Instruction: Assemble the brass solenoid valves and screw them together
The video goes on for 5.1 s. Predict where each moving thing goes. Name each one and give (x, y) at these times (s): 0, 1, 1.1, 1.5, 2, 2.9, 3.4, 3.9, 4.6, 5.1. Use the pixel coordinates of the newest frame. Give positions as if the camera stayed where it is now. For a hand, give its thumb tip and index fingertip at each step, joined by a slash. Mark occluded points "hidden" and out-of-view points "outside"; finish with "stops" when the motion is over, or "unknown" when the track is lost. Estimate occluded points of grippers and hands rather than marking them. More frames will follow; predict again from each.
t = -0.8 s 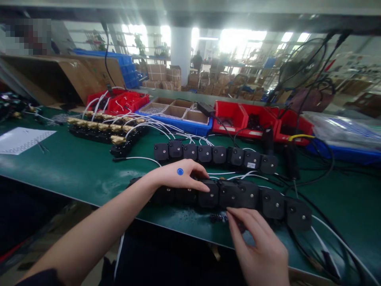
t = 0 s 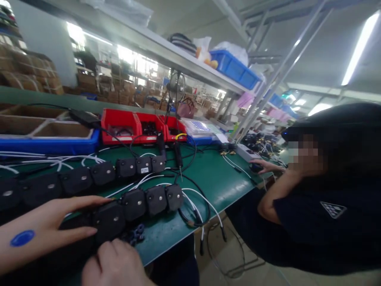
small black ring nut: hidden hidden hidden hidden hidden hidden hidden (106, 256) (118, 242) (127, 233)
left hand: (96, 218)/(110, 203) (99, 232)/(115, 205) (100, 230)/(114, 205) (100, 233)/(112, 209) (102, 230)/(112, 209) (102, 231)/(112, 210) (103, 229)/(113, 209) (105, 228)/(112, 207) (107, 222)/(113, 204) (109, 229)/(118, 201)

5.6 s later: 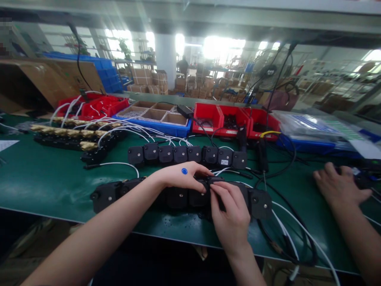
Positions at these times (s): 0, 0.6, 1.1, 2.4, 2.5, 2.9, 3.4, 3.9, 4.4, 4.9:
left hand: (206, 193)/(216, 177) (213, 188)/(216, 180) (213, 189)/(215, 181) (215, 187)/(217, 177) (214, 187)/(216, 178) (223, 177)/(219, 177) (223, 191)/(235, 182) (231, 193)/(235, 182) stops
right hand: (214, 192)/(211, 188) (215, 190)/(212, 185) (215, 189)/(214, 187) (203, 219)/(199, 209) (200, 217)/(197, 208) (204, 214)/(199, 214) (237, 202)/(232, 197) (239, 194)/(234, 187) (233, 193)/(234, 189) (232, 195)/(233, 188)

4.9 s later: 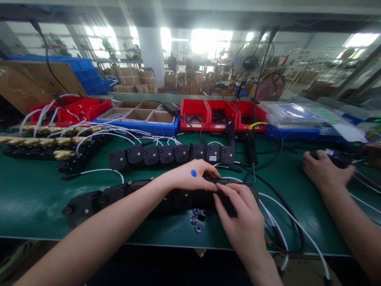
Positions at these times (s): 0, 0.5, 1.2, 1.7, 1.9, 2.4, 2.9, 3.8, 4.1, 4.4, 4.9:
small black ring nut: hidden hidden (206, 226) (241, 190) (243, 190) (242, 191) (243, 191) hidden hidden hidden hidden
small black ring nut: hidden hidden hidden hidden hidden hidden hidden hidden (199, 220) (199, 215) (193, 213)
left hand: (218, 190)/(222, 179) (217, 191)/(219, 175) (229, 178)/(224, 178) (239, 193)/(244, 183) (242, 193)/(244, 186) (242, 198)/(239, 181) (244, 197)/(239, 180) (243, 177)/(239, 164) (212, 155)/(211, 152) (175, 147)/(177, 145) (88, 126)/(93, 128)
right hand: (217, 194)/(218, 186) (219, 201)/(219, 194) (213, 230)/(207, 222) (243, 199)/(245, 193) (241, 198)/(245, 193) (242, 198)/(246, 194) (241, 195)/(247, 195) (208, 227)/(207, 214) (203, 224)/(200, 219) (202, 221)/(201, 216) (194, 223)/(198, 210)

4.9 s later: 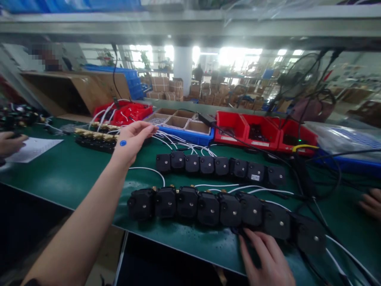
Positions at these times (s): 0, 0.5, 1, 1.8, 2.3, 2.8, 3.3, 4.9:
small black ring nut: (240, 231) (191, 187) (159, 158) (160, 158) (159, 159) hidden hidden hidden
left hand: (156, 129)/(156, 130) (159, 150)/(165, 154) (156, 162)/(164, 156) (159, 163)/(164, 157) (158, 163)/(162, 158) (157, 163)/(160, 159) (159, 162)/(161, 159) (180, 148)/(181, 153)

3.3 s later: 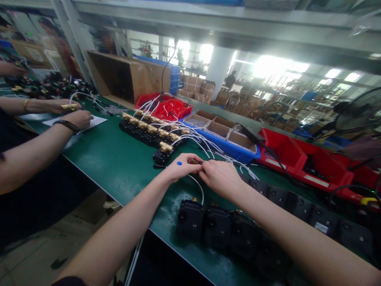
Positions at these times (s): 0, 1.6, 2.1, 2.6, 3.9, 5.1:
left hand: (204, 169)/(205, 165) (232, 160)/(226, 165) (225, 165)/(224, 166) (226, 161)/(224, 166) (219, 169)/(224, 168) (219, 169)/(218, 161)

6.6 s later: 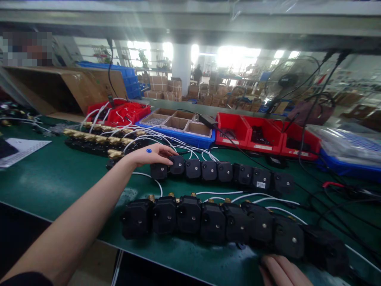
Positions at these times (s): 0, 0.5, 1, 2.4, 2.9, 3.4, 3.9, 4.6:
small black ring nut: hidden (243, 216) (187, 163) hidden hidden hidden hidden hidden
small black ring nut: hidden hidden hidden hidden hidden (235, 207) (204, 164) hidden
left hand: (174, 165)/(179, 157) (177, 161)/(179, 156) (184, 171)/(191, 166) (197, 171)/(198, 164) (198, 171)/(201, 163) (193, 175)/(203, 162) (202, 173)/(207, 167) (200, 167)/(205, 165)

